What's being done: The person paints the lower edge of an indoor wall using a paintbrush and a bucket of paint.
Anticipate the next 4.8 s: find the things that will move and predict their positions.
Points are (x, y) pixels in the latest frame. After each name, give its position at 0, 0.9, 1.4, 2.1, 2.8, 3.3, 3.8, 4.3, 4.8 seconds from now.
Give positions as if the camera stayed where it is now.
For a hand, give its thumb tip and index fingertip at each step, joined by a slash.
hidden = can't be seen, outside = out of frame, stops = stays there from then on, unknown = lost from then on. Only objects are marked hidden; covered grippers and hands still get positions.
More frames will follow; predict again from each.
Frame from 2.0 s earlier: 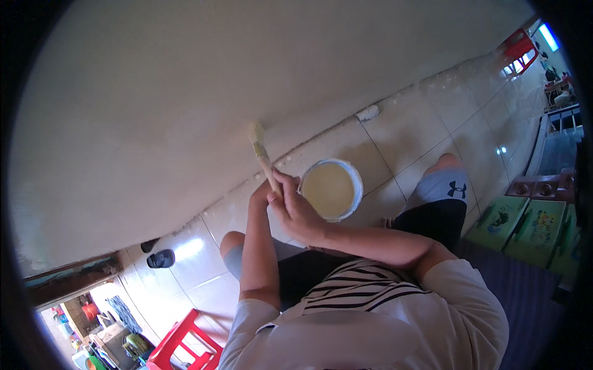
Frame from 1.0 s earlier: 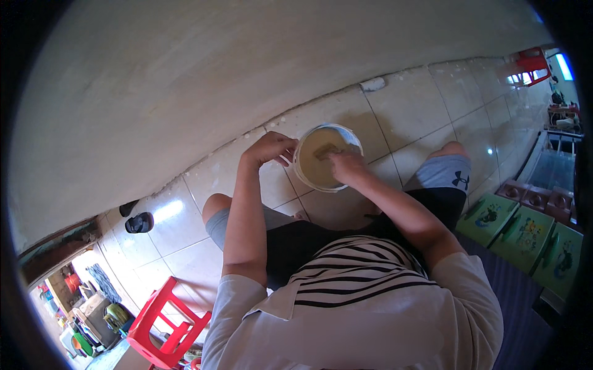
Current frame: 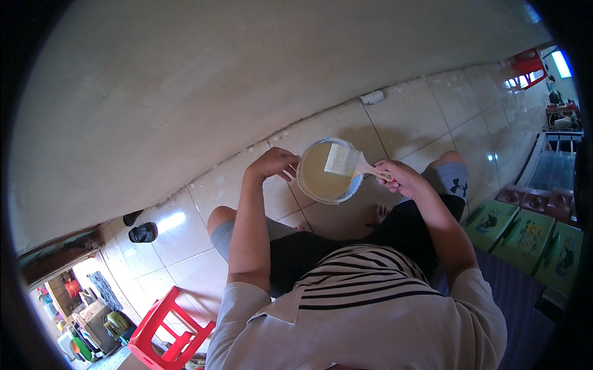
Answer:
wooden-handled paintbrush: (356, 164) (380, 82) (230, 151) (297, 108) (277, 118) (360, 92) (266, 169) (248, 169) (289, 142)
white paint bucket: (330, 171) (330, 170) (331, 170) (337, 166) (331, 174) (333, 175) (342, 180) stops
left hand: (298, 158)/(298, 165) (298, 160)/(299, 166) (292, 168)/(296, 160) (297, 160)/(298, 163) (301, 154)/(301, 163) (309, 169)/(300, 177) (327, 198)/(314, 190) (329, 204)/(311, 190) (328, 203)/(312, 199)
right hand: (381, 166)/(375, 169) (382, 113)/(384, 100) (260, 178)/(251, 157) (289, 138)/(295, 119) (302, 130)/(298, 122) (356, 110)/(359, 104) (281, 173)/(273, 165) (260, 171)/(256, 168) (295, 139)/(296, 140)

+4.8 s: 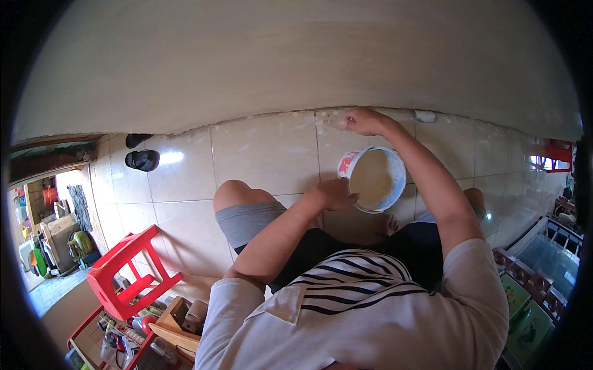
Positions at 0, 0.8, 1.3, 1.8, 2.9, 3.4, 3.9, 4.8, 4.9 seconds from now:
wooden-handled paintbrush: (339, 122) (327, 125) (331, 128) (343, 115) (395, 110) (449, 115) (421, 104) (451, 121) (496, 106)
white paint bucket: (373, 179) (371, 180) (371, 181) (373, 180) (376, 179) (372, 179) (363, 180) (394, 191) (403, 196)
left hand: (358, 197)/(341, 187) (359, 198)/(339, 197) (358, 198)/(336, 198) (357, 199)/(337, 198) (352, 197)/(333, 195) (348, 189)/(334, 184) (335, 185)/(327, 184) (376, 180)/(380, 188) (386, 181)/(389, 191)
right hand: (348, 122)/(347, 123) (337, 126)/(337, 125) (338, 130)/(338, 130) (354, 122)/(354, 117) (411, 126)/(408, 118) (439, 119)/(443, 118) (431, 121)/(427, 115) (463, 144)/(454, 133) (506, 135)/(496, 121)

